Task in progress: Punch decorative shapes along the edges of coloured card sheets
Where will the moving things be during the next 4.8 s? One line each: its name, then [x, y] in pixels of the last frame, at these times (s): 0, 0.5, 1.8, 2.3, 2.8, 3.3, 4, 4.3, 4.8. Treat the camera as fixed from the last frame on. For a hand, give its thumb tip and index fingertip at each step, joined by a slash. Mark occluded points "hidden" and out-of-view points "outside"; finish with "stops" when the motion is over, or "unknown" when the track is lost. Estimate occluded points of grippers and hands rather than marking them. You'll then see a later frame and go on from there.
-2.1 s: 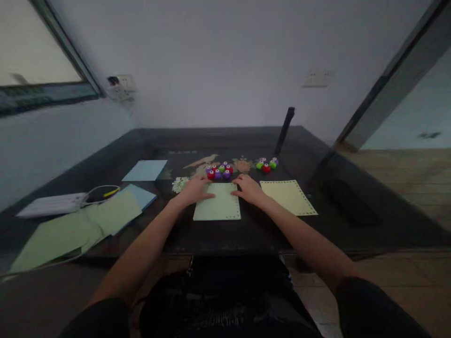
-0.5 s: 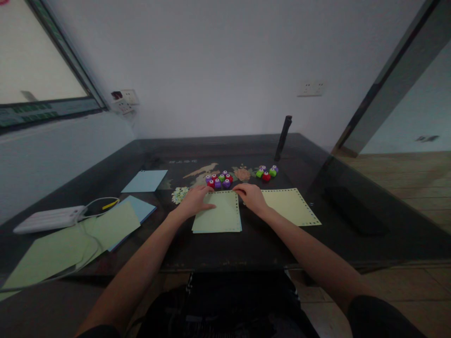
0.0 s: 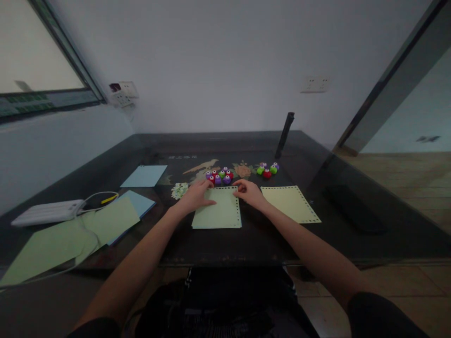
light green card sheet with punched edges: [218, 207] [218, 205] [225, 179] [200, 160] [200, 163] [203, 163] [221, 155] [227, 160] [228, 161]
left hand: [215, 202]/[213, 189] [215, 196]/[214, 185] [219, 195]/[217, 199] [203, 176]/[203, 180] [204, 176]/[206, 182] [205, 176]/[208, 185] [230, 177]/[230, 177] [234, 182]/[234, 178] [233, 183]/[234, 179]
right hand: [235, 194]/[233, 187] [234, 194]/[240, 197] [242, 178]/[246, 179] [234, 166]/[234, 169] [223, 169]/[223, 168] unknown

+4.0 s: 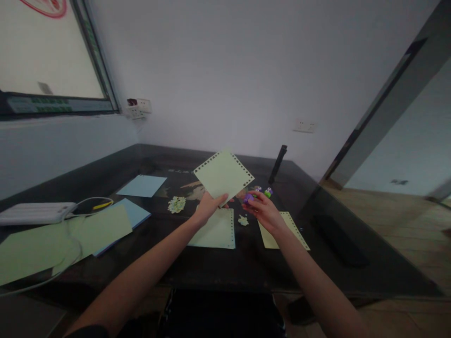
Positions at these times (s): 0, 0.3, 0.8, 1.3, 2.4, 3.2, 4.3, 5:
light green card sheet with punched edges: [224, 176] [229, 180] [229, 181] [231, 183] [235, 186] stops
left hand: [230, 196]/[229, 197] [233, 202]/[233, 198] [232, 203]/[232, 199] [234, 204]/[233, 205] [233, 208]/[233, 214] stops
right hand: [249, 201]/[250, 194] [248, 205]/[250, 197] [248, 205]/[247, 201] stops

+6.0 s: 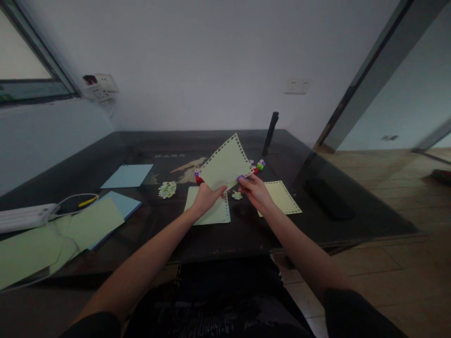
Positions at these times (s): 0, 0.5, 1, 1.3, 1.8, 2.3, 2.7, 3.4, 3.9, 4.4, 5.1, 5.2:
light green card sheet with punched edges: [226, 164] [226, 164] [219, 159] [217, 158] [217, 157] [219, 158] [222, 161] [233, 169] [237, 171] [254, 169] [279, 197] [280, 196]
small purple craft punch: [241, 178] [241, 178] [239, 178] [238, 179] [253, 167] [269, 165] hidden hidden hidden hidden [263, 172] [263, 172]
left hand: [225, 187]/[226, 187] [225, 187]/[226, 187] [222, 183]/[222, 186] [221, 182]/[220, 187] [219, 181]/[219, 187] [221, 182]/[219, 187] [224, 184]/[221, 186] [226, 189]/[225, 186] [219, 182]/[218, 183] [233, 178]/[231, 176] [258, 201]/[259, 198] [258, 201]/[259, 198]
right hand: [239, 179]/[240, 176] [239, 179]/[240, 176] [236, 182]/[238, 177] [235, 182]/[236, 177] [252, 169]/[252, 162] [265, 167]/[266, 165] [261, 172]/[262, 170] [251, 171]/[250, 172] [251, 177]/[252, 176] [267, 175]/[269, 172] [292, 199]/[289, 192] [292, 199]/[288, 193]

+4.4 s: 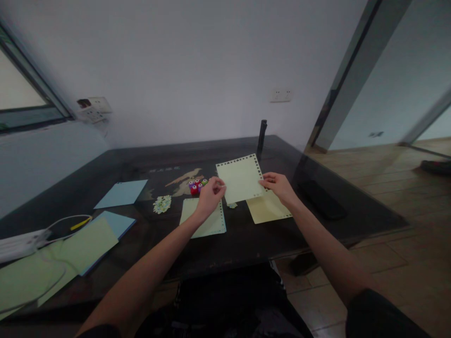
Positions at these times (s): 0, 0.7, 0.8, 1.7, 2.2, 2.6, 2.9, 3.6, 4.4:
light green card sheet with punched edges: [241, 178] [270, 202] [270, 202] [268, 203] [267, 203] stops
light green card sheet with punched edges: [205, 219] [205, 219] [205, 219] [205, 219] [205, 219] [205, 219] [205, 219] [205, 219] [203, 202]
left hand: [226, 188]/[223, 186] [253, 207]/[254, 204] [253, 208]/[253, 205] [252, 209]/[254, 205] [251, 207]/[254, 203] [208, 198]/[212, 197] [197, 205]/[197, 197] [199, 212]/[196, 198] unknown
right hand: [259, 181]/[261, 178] [286, 203]/[282, 196] [285, 203]/[281, 197] [285, 203]/[281, 200] [285, 203]/[282, 200] [264, 200]/[260, 200] [225, 205]/[222, 200] [216, 204]/[214, 196] [217, 197]/[216, 195]

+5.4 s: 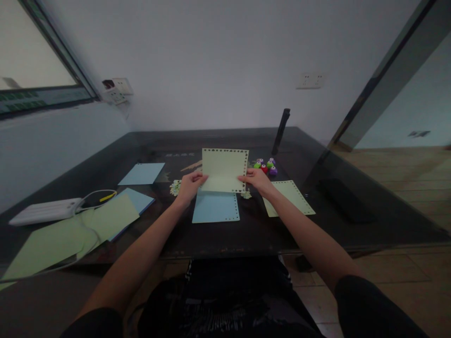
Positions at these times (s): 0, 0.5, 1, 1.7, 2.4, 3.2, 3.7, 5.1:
light green card sheet with punched edges: [224, 171] [224, 170] [239, 159] [253, 155] [260, 154] [263, 151] [259, 151] [252, 157]
small red craft punch: [228, 171] [228, 171] [228, 171] [228, 171] hidden [242, 178] stops
left hand: [208, 177]/[206, 179] [208, 177]/[206, 179] [200, 171]/[203, 172] [206, 168]/[208, 165] [233, 172]/[228, 169] [241, 178]/[240, 174] [247, 181]/[244, 177] [247, 180]/[243, 181]
right hand: [237, 178]/[236, 175] [237, 180]/[236, 176] [245, 171]/[246, 173] [257, 173]/[258, 171] [262, 171]/[263, 169] [260, 171]/[262, 168] [256, 173]/[257, 171] [252, 178]/[251, 176]

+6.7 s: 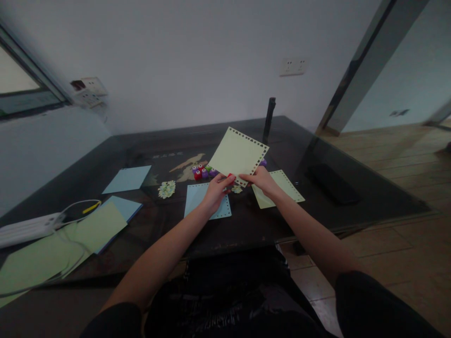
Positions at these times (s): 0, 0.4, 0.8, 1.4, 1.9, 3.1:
left hand: [235, 177]/[232, 179] [235, 176]/[231, 179] [235, 176]/[231, 179] [235, 176]/[231, 178] [235, 177]/[232, 176] [241, 180]/[241, 181]

